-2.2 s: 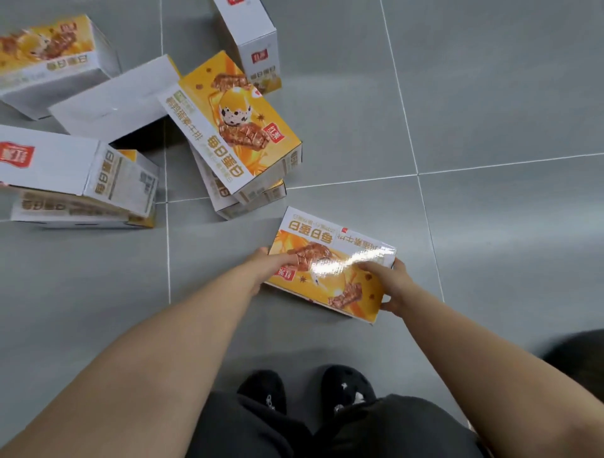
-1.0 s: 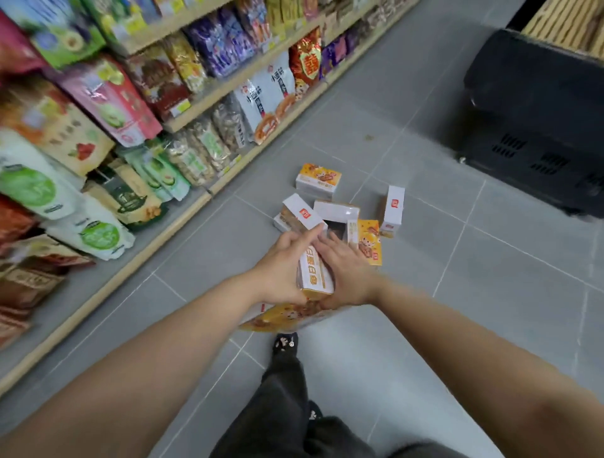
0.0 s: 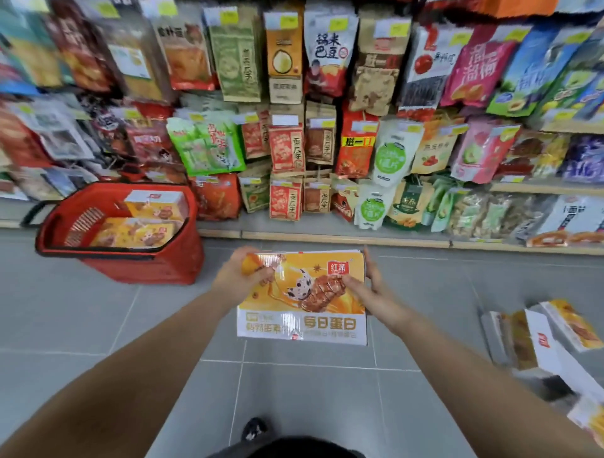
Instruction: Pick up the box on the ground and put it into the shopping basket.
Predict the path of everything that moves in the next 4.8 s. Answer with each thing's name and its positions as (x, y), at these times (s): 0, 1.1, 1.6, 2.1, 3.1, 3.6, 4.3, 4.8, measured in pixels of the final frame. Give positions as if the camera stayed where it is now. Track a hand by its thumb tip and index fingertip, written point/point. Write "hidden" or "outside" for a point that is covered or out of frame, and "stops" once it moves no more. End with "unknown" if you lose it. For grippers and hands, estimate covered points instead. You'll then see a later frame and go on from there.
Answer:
yellow and white snack box: (302, 297) (95, 210) (67, 200) (89, 195) (101, 215) stops
left hand: (271, 271)/(261, 254) (52, 216)/(56, 225) (36, 175)/(46, 202) (78, 183)/(77, 191) (89, 214)/(93, 216) (73, 174)/(79, 177) (57, 172)/(56, 168) (107, 216)/(104, 211)
right hand: (342, 275)/(363, 248) (106, 179)/(122, 174) (78, 185)/(90, 170) (99, 186)/(117, 182) (101, 223)/(108, 229) (85, 187)/(85, 189) (45, 203)/(43, 205) (106, 238)/(101, 239)

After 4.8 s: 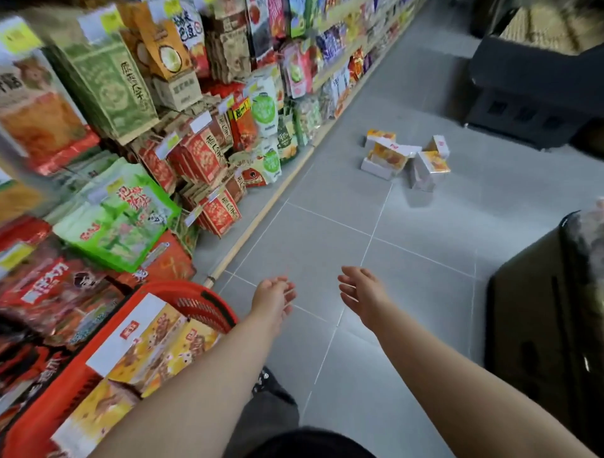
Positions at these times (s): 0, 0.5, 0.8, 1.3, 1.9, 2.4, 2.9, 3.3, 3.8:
red shopping basket: (123, 368) (123, 368) (123, 368) (141, 381) (153, 404) (184, 368) (210, 333) (227, 312) (245, 291)
left hand: (285, 285)/(288, 278) (226, 238)/(228, 231) (193, 244)/(197, 238) (219, 288)/(216, 292) (230, 305)/(219, 306) (260, 275)/(245, 277) (287, 239)/(269, 244) (299, 215)/(284, 220) (310, 190)/(297, 197)
right hand: (340, 270)/(343, 273) (269, 207)/(271, 210) (223, 198)/(225, 196) (213, 254)/(203, 264) (211, 281)/(207, 301) (235, 255)/(236, 271) (261, 230)/(260, 242) (274, 208)/(274, 219) (288, 185)/(287, 195)

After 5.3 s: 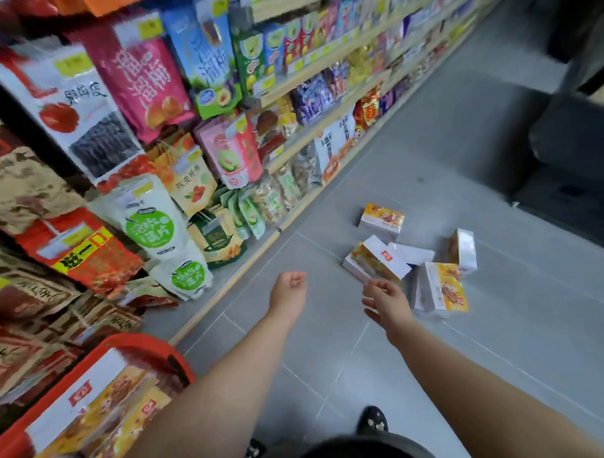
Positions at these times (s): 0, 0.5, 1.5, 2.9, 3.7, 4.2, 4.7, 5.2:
yellow and white snack box: (380, 259) (380, 259) (380, 259) (339, 237) (164, 424) (108, 442) (138, 442) (148, 448)
left hand: (301, 281)/(304, 276) (394, 271)/(395, 266) (374, 245)/(364, 235) (318, 254)/(306, 233) outside outside outside (31, 419)/(35, 419)
right hand: (364, 287)/(365, 284) (456, 277)/(459, 275) (405, 270)/(415, 275) (381, 233)/(376, 219) (182, 366)/(165, 354) (115, 391)/(108, 388) (136, 387)/(140, 392) (98, 392)/(91, 395)

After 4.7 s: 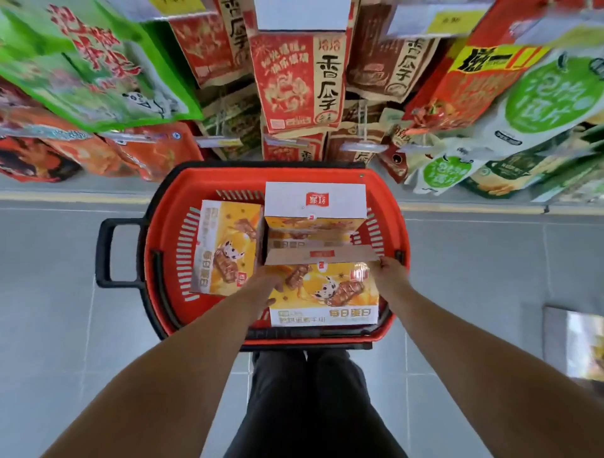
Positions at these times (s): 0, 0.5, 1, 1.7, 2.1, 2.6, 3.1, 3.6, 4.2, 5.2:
left hand: (281, 292)/(286, 280) (355, 240)/(358, 245) outside outside outside outside outside outside outside outside
right hand: (373, 257)/(366, 261) (411, 274)/(410, 274) outside outside outside outside outside outside outside outside

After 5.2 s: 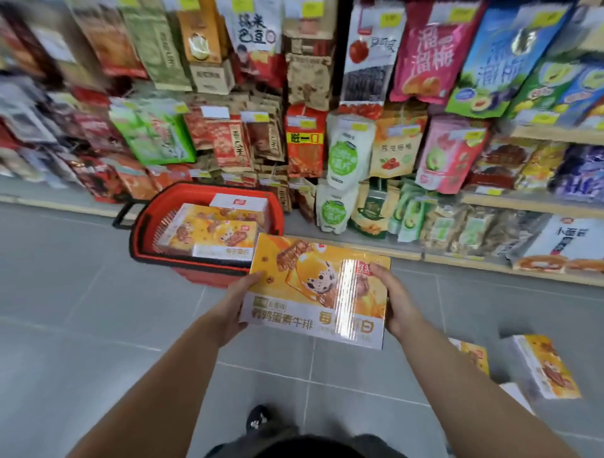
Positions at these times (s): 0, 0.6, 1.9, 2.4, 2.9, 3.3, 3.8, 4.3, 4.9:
yellow and white snack box: (318, 291) (192, 244) (175, 220) (173, 209) stops
left hand: (267, 276)/(274, 286) (139, 248)/(145, 256) (156, 214)/(160, 226) (147, 198)/(151, 199) (149, 157)/(151, 160) (190, 174)/(190, 174) (284, 251)/(279, 251) (408, 274)/(410, 274) (534, 305)/(539, 306)
right hand: (364, 266)/(358, 272) (217, 220)/(216, 235) (163, 189)/(179, 186) (170, 189)/(175, 187) (168, 177)/(168, 174) (200, 216)/(206, 217) (292, 308)/(297, 312) (419, 345)/(418, 351) (547, 380)/(541, 383)

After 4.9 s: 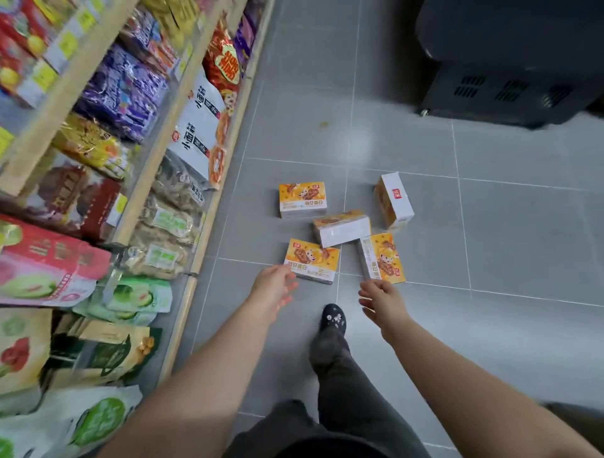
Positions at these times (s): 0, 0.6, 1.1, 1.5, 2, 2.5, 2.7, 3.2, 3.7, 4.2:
yellow and white snack box: (342, 229) (342, 229) (342, 228) (340, 226) (307, 170) (259, 271) (212, 406) outside outside outside
left hand: (290, 268)/(293, 269) (314, 222)/(317, 223) (320, 221)/(321, 230) (315, 226)/(320, 227) (259, 183)/(258, 187) (218, 322)/(238, 318) outside outside outside outside
right hand: (360, 283)/(363, 287) (360, 212)/(367, 216) (360, 214)/(372, 218) (361, 220)/(367, 223) (342, 153)/(358, 153) (286, 210)/(308, 196) (235, 315)/(255, 289) outside outside outside

